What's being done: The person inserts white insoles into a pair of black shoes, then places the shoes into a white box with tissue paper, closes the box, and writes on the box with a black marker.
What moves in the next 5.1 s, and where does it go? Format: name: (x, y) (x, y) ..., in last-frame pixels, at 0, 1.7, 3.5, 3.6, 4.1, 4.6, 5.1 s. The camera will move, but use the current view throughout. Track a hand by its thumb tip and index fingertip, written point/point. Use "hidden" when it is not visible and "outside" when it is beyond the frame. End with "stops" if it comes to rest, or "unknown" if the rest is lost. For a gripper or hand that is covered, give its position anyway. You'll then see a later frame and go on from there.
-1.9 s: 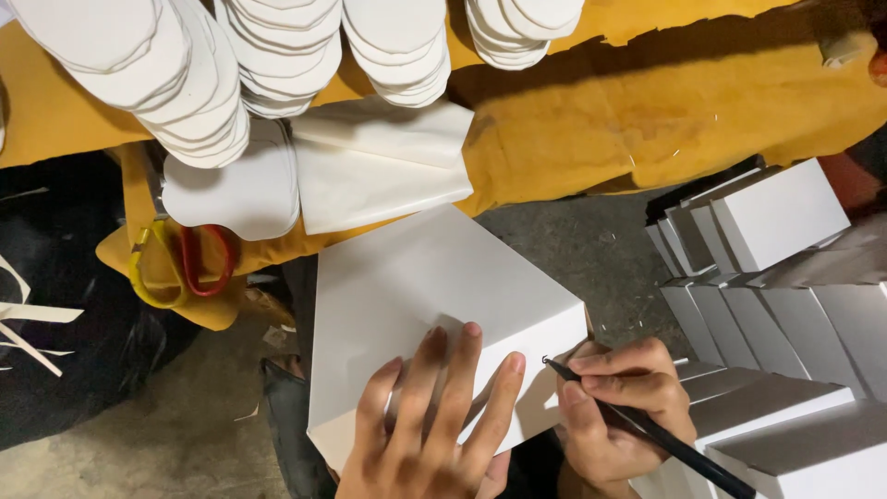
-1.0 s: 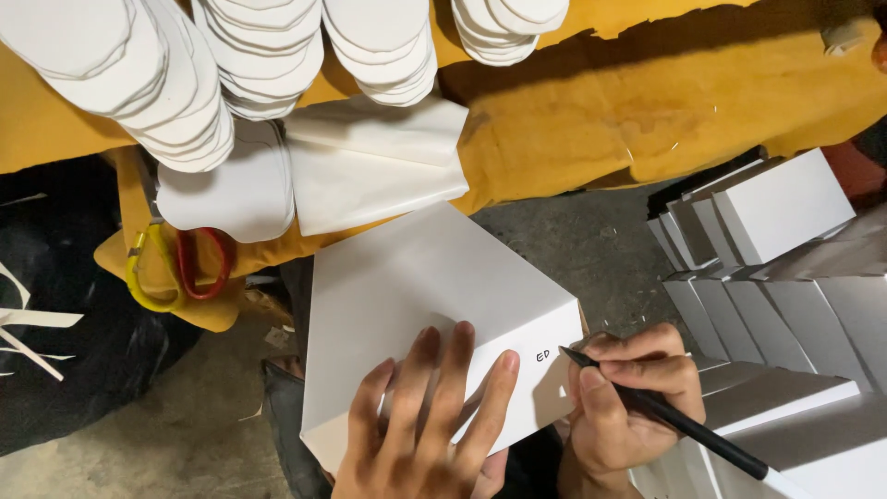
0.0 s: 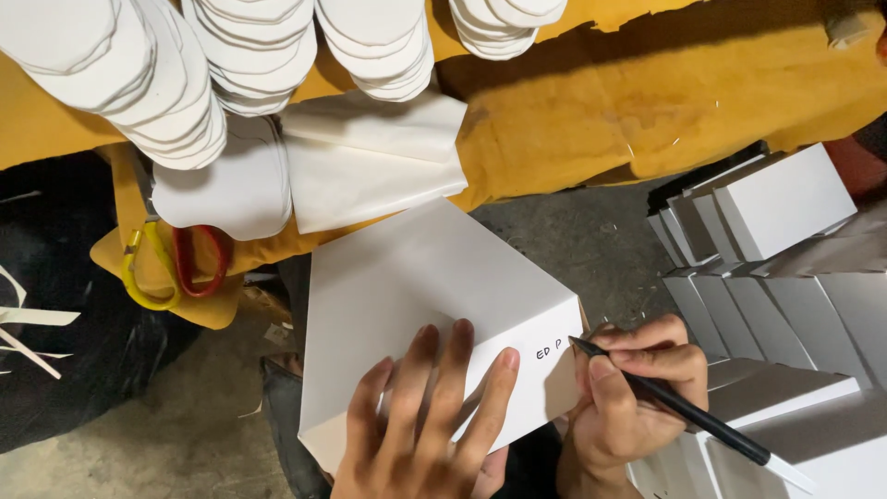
white shoe box: (432, 333) (558, 384) (619, 283) (643, 263) (638, 302) (440, 443) (318, 427)
black marker with white end: (690, 413) (664, 425) (636, 325) (661, 316) (707, 345) (681, 371) (556, 446)
left hand: (494, 428)/(509, 349) outside (490, 320)/(470, 274) (498, 323)/(488, 273) (593, 412)/(637, 409) outside outside/(367, 441)
right hand: (605, 357)/(624, 368) (649, 412)/(632, 380) (636, 308)/(635, 319) (661, 298)/(657, 306) (697, 322)/(652, 305) (681, 354)/(658, 279) (467, 413)/(477, 391)

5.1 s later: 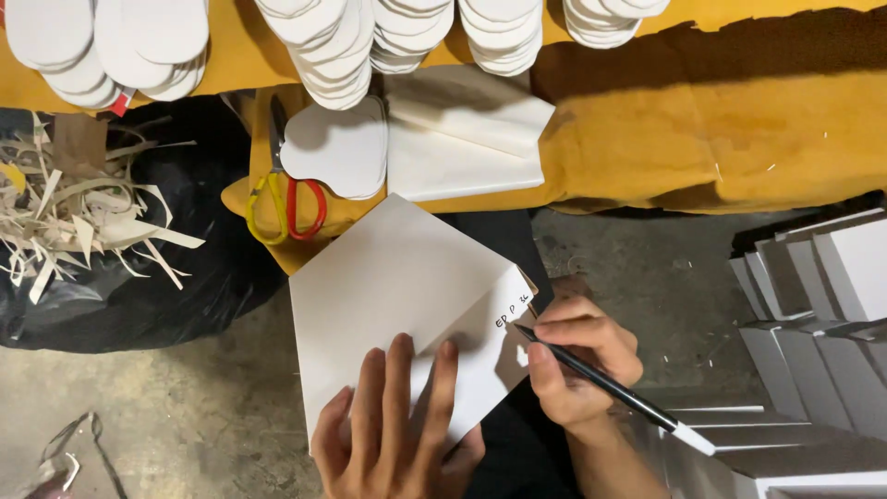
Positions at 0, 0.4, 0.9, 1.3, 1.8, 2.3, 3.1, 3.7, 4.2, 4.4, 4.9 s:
white shoe box: (409, 322) (401, 296) (401, 293) (400, 295) (397, 293) (391, 294) (378, 288) stops
black marker with white end: (614, 390) (596, 367) (582, 366) (606, 350) (590, 355) (618, 327) (586, 331) (582, 331) (582, 337) (585, 332) (587, 330)
left hand: (469, 416)/(446, 343) (476, 398)/(443, 329) (469, 396)/(438, 334) (471, 397)/(432, 333) (463, 395)/(429, 330) (453, 393)/(436, 320) (432, 382)/(428, 320) stops
right hand: (534, 344)/(543, 334) (515, 325)/(521, 316) (500, 321)/(510, 314) (541, 312)/(554, 309) (514, 313)/(527, 307) (514, 306)/(515, 299) (485, 303)/(490, 296) (485, 302)/(490, 292) (485, 304)/(488, 294) (489, 299)/(494, 290) (492, 295)/(499, 286)

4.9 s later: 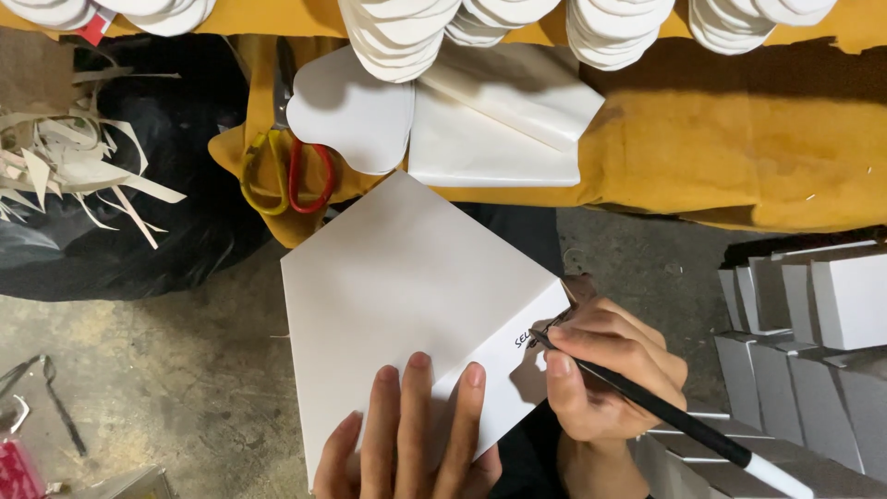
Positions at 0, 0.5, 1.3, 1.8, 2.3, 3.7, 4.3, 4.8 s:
white shoe box: (414, 320) (415, 320) (415, 323) (415, 323) (416, 324) (605, 375) (709, 328) (665, 347)
black marker with white end: (671, 413) (680, 411) (686, 393) (695, 394) (693, 380) outside (719, 381) (661, 379)
left hand: (477, 443)/(472, 366) (476, 440)/(472, 365) (482, 439)/(470, 371) (480, 438)/(472, 372) (481, 437)/(470, 370) outside (681, 363)/(730, 349) unknown
right hand: (554, 349)/(556, 331) (565, 349)/(565, 331) (578, 339)/(578, 322) (582, 343)/(584, 327) (590, 325)/(589, 311) (827, 483)/(824, 458) (733, 358)/(721, 380) (669, 363)/(674, 384)

